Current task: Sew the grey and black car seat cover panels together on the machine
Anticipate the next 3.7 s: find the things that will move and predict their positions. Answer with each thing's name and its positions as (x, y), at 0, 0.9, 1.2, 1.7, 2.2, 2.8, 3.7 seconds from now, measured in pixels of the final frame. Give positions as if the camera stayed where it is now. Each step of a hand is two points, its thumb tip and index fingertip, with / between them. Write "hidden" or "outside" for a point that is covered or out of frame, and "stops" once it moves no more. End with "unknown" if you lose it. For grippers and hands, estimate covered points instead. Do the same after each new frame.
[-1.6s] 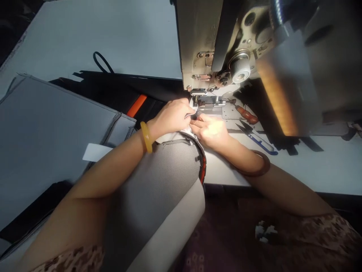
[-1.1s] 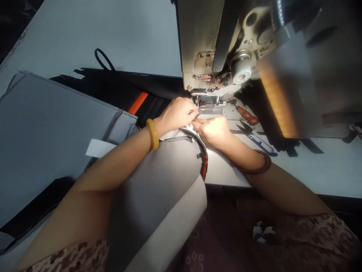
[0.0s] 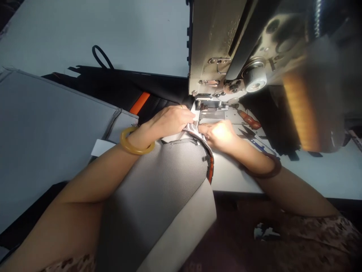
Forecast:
grey and black car seat cover: (110, 139) (104, 137) (107, 133) (112, 130) (106, 132) (116, 127) (113, 136)
left hand: (189, 120)/(191, 126) (188, 130)/(195, 129) (186, 126)/(191, 131) (187, 127)/(192, 132) (188, 129)/(194, 129) (183, 125)/(191, 131) (187, 125)/(195, 129)

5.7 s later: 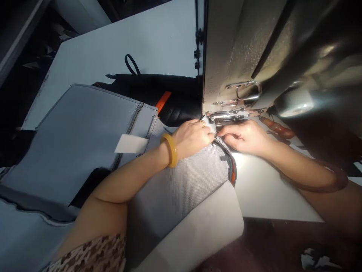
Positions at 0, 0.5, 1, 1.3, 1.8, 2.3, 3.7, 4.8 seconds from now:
grey and black car seat cover: (135, 144) (131, 151) (131, 153) (131, 154) (126, 158) (125, 163) (129, 187) (129, 182)
left hand: (207, 136)/(208, 137) (210, 135)/(207, 137) (207, 132)/(204, 137) (206, 133)/(204, 139) (202, 135)/(206, 137) (202, 137)/(208, 139) (211, 150)/(211, 142) (208, 158)/(213, 135)
right hand: (227, 134)/(220, 138) (228, 133)/(218, 138) (227, 134)/(218, 134) (228, 133)/(217, 135) (228, 132)/(216, 136) (230, 133)/(216, 136) (219, 137)/(213, 133) (220, 139)/(224, 143)

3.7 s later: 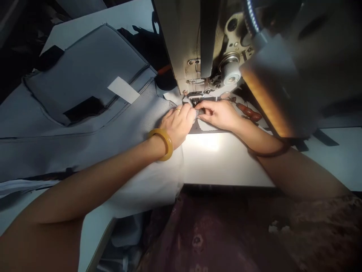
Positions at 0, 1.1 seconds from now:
left hand: (185, 119)/(190, 116) (182, 126)/(195, 111)
right hand: (199, 114)/(197, 111) (199, 117)/(201, 122)

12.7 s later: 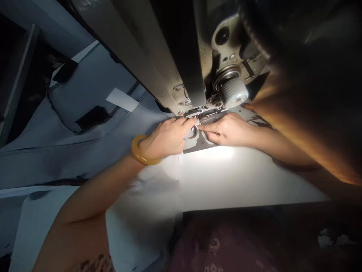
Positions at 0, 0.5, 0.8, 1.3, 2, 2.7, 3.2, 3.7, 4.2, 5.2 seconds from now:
grey and black car seat cover: (116, 121) (115, 119) (115, 121) (113, 123) (113, 126) (117, 127) (117, 126) (117, 125) (117, 125) (77, 154)
left hand: (178, 135)/(192, 124) (184, 129)/(186, 134) (180, 131)/(193, 129) (179, 132)/(188, 133) (181, 124)/(189, 127) (180, 126)/(186, 132) (180, 122)/(184, 126) (179, 128)/(187, 125) (179, 128)/(189, 127) (148, 156)/(150, 153)

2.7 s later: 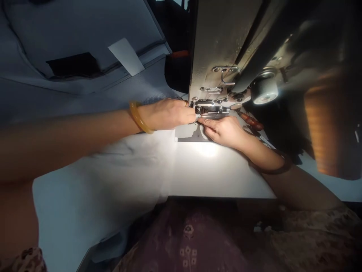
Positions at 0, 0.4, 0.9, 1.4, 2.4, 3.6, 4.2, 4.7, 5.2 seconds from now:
grey and black car seat cover: (113, 91) (113, 89) (112, 89) (112, 89) (44, 106) (58, 121) (54, 117) (52, 118) (56, 118)
left hand: (183, 113)/(185, 121) (184, 110)/(185, 116) (179, 116)/(187, 115) (180, 116)/(188, 118) (140, 135)/(142, 132) (162, 138)/(165, 135) (158, 136)/(168, 121) (162, 138)/(167, 131) (163, 138)/(154, 134)
right hand: (206, 126)/(200, 118) (203, 130)/(196, 125) (203, 131)/(197, 126) (202, 131)/(196, 125) (192, 135)/(191, 128) (161, 125)/(169, 125) unknown

